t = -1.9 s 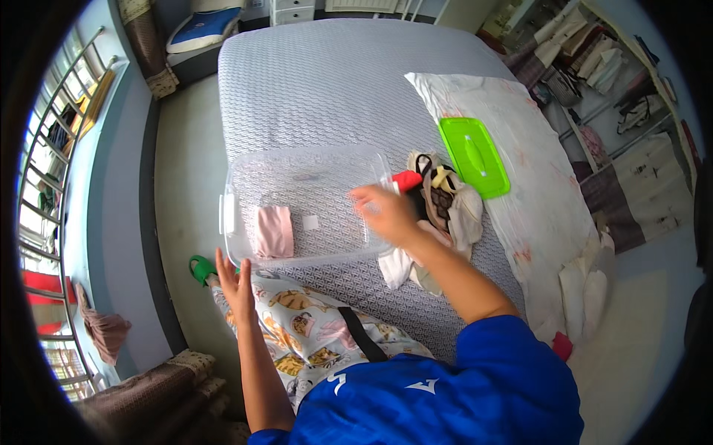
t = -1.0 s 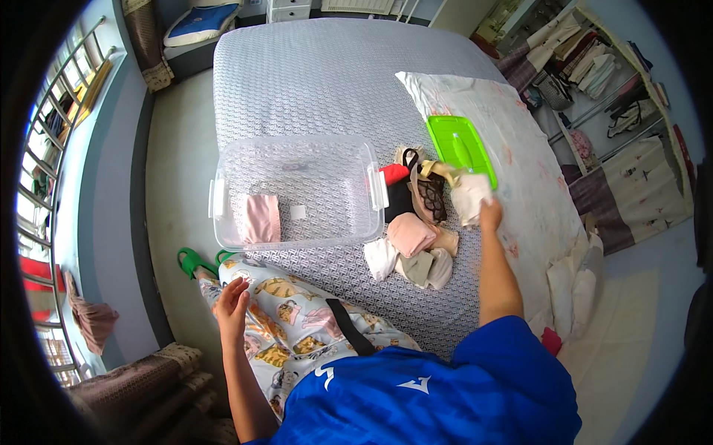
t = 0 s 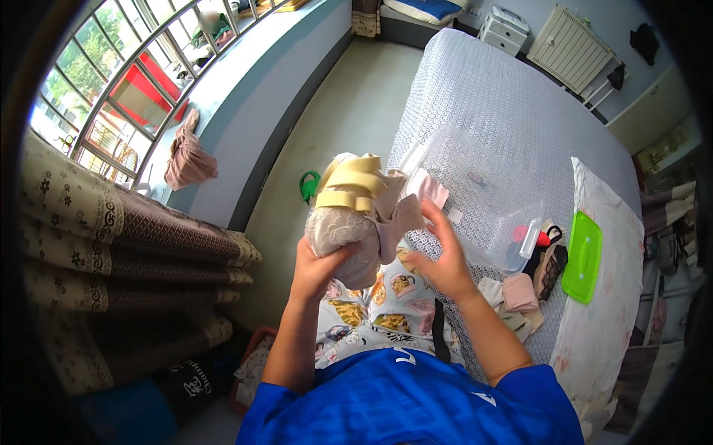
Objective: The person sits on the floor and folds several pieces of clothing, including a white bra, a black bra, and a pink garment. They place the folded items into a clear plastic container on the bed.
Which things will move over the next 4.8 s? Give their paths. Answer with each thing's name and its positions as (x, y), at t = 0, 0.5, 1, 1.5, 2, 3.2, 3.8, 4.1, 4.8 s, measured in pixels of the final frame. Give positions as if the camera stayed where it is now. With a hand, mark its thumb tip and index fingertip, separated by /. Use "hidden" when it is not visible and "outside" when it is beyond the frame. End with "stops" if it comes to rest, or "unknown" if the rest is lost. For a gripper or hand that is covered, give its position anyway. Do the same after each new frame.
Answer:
cream lace bra with yellow straps: (354, 222) (284, 225) (307, 203) (315, 216) (344, 233) (365, 273) (361, 262) (360, 264) (367, 260)
left hand: (353, 248)/(349, 224) (236, 236)/(255, 211) (304, 267)/(309, 190) (337, 238)/(311, 196) (297, 235)/(304, 212) (373, 264)/(365, 249) (344, 236)/(358, 239) (349, 237)/(363, 238) (371, 261)/(361, 225)
right hand: (409, 250)/(427, 204) (412, 227)/(416, 206) (338, 256)/(339, 198) (340, 268)/(335, 212) (383, 237)/(362, 219) (367, 238)/(373, 234) (371, 253)/(368, 233) (371, 251)/(372, 241) (382, 238)/(383, 235)

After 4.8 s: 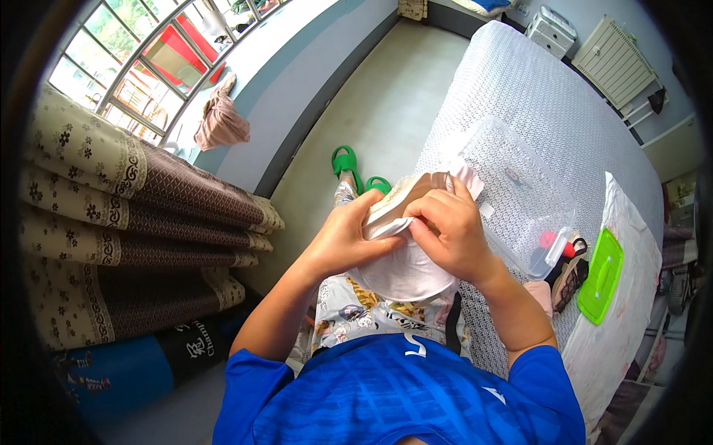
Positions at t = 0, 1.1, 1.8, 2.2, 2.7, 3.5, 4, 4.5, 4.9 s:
cream lace bra with yellow straps: (401, 243) (404, 265) (402, 227) (394, 222) (414, 191) (391, 219) (402, 182) (447, 144) (390, 201)
left hand: (401, 244)/(395, 206) (396, 224)/(396, 223) (364, 222)/(374, 214) (369, 208)/(374, 202) (369, 227)/(372, 206) (374, 222)/(400, 187) (391, 197)/(389, 171) (377, 212)/(388, 207) (311, 169)/(381, 173)
right hand: (416, 222)/(418, 218) (410, 223)/(410, 231) (434, 202)/(436, 142) (408, 241)/(412, 161) (449, 211)/(450, 132) (424, 225)/(427, 202) (457, 196)/(438, 150) (482, 155)/(490, 127) (431, 227)/(417, 213)

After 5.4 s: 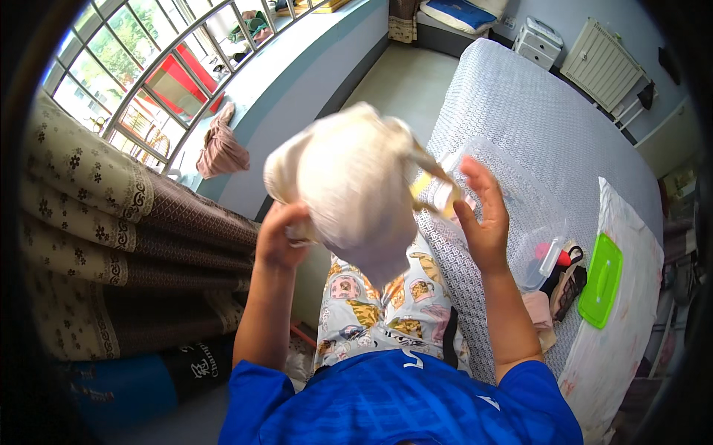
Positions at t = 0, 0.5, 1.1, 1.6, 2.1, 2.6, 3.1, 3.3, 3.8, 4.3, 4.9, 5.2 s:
cream lace bra with yellow straps: (351, 184) (374, 211) (378, 211) (388, 237) (365, 248) (392, 262) (410, 258) (412, 276) (393, 289) (413, 296) (412, 280) (413, 278)
left hand: (301, 209)/(320, 181) (322, 238)/(341, 202) (347, 235)/(348, 210) (344, 251)/(343, 190) (360, 258)/(366, 226) (374, 287)/(383, 261) (396, 291)/(419, 284) (391, 319)/(418, 308) (359, 281)/(355, 273) (388, 303)/(391, 286) (375, 265)/(382, 262) (354, 263)/(350, 267)
right hand: (450, 205)/(455, 177) (417, 226)/(374, 212) (463, 215)/(407, 195) (407, 258)/(405, 218) (414, 245)/(423, 200) (434, 213)/(430, 200) (471, 264)/(468, 254) (480, 299)/(475, 274) (419, 276)/(413, 263) (426, 265)/(438, 246) (483, 307)/(479, 295) (476, 361)/(463, 358)

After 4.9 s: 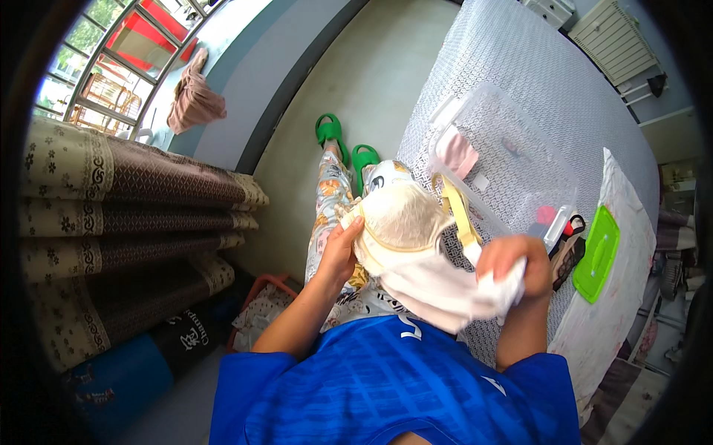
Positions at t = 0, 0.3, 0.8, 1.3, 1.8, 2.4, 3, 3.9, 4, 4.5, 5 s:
cream lace bra with yellow straps: (409, 243) (410, 241) (414, 246) (419, 243) (418, 236) (424, 218) (398, 210) (419, 170) (426, 160) (422, 157) (402, 210)
left hand: (366, 220)/(373, 216) (342, 217)/(337, 222) (395, 229)/(384, 212) (390, 264)/(398, 221) (401, 231)/(404, 203) (386, 228)/(395, 188) (380, 213)/(380, 189) (428, 228)/(424, 166) (425, 216)/(435, 166) (409, 211)/(419, 196) (378, 193)/(387, 179)
right hand: (493, 286)/(490, 271) (477, 341)/(464, 336) (458, 280)/(453, 250) (445, 245)/(445, 229) (404, 268)/(414, 221) (418, 245)/(428, 205) (427, 242)/(443, 203) (392, 243)/(429, 169) (394, 235)/(427, 167) (421, 217)/(455, 151) (443, 226)/(435, 198)

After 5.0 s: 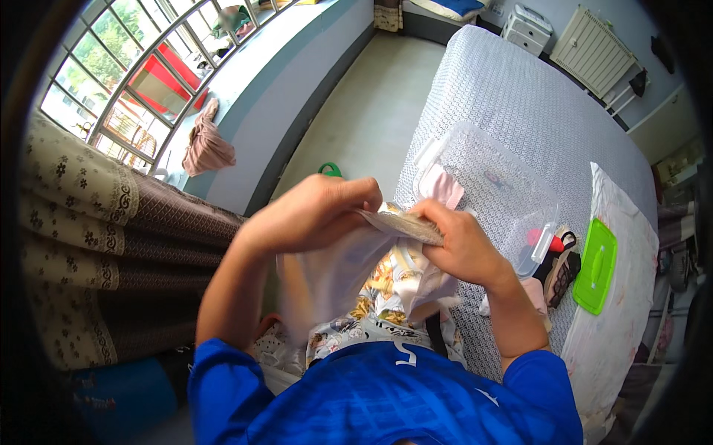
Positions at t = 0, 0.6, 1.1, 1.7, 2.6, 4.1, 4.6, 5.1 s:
cream lace bra with yellow straps: (384, 236) (419, 223) (391, 215) (400, 216) (356, 193) (324, 223) (348, 220) (383, 254)
left hand: (363, 222)/(369, 210) (395, 269)/(406, 195) (377, 244)/(401, 221) (374, 234)/(380, 187) (338, 212)/(338, 192) (272, 180)/(268, 172) (364, 216)/(353, 184) (349, 213)/(360, 157)
right hand: (422, 249)/(413, 225) (430, 242)/(414, 208) (406, 252)/(434, 165) (412, 228)/(421, 204) (416, 205)/(430, 173) (438, 272)/(420, 267) (449, 246)/(428, 191) (401, 237)/(389, 220)

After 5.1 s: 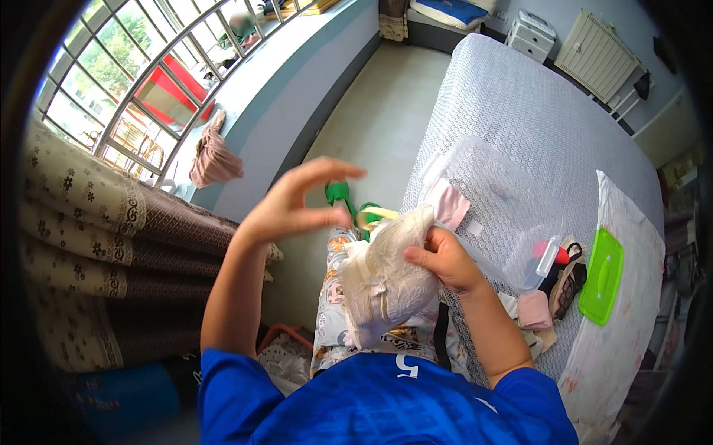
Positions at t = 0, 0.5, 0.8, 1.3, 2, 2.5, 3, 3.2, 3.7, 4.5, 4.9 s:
cream lace bra with yellow straps: (387, 273) (396, 236) (380, 259) (390, 247) (389, 235) (390, 234) (350, 197) (344, 204) (396, 279) (397, 271) (395, 281)
left hand: (352, 234)/(363, 177) (374, 258)/(381, 224) (377, 254)/(375, 241) (353, 302)/(364, 262) (382, 250)/(380, 228) (377, 291)/(373, 214) (344, 216)/(335, 195) (326, 207)/(316, 190) (391, 311)/(393, 308) (392, 278)/(378, 251) (392, 278)/(386, 261)
right hand: (404, 256)/(393, 238) (418, 248)/(419, 213) (390, 280)/(390, 227) (426, 254)/(433, 233) (407, 271)/(410, 215) (419, 247)/(418, 218) (384, 284)/(369, 247) (393, 292)/(386, 267) (411, 269)/(419, 255) (419, 283)/(423, 266) (409, 274)/(411, 264)

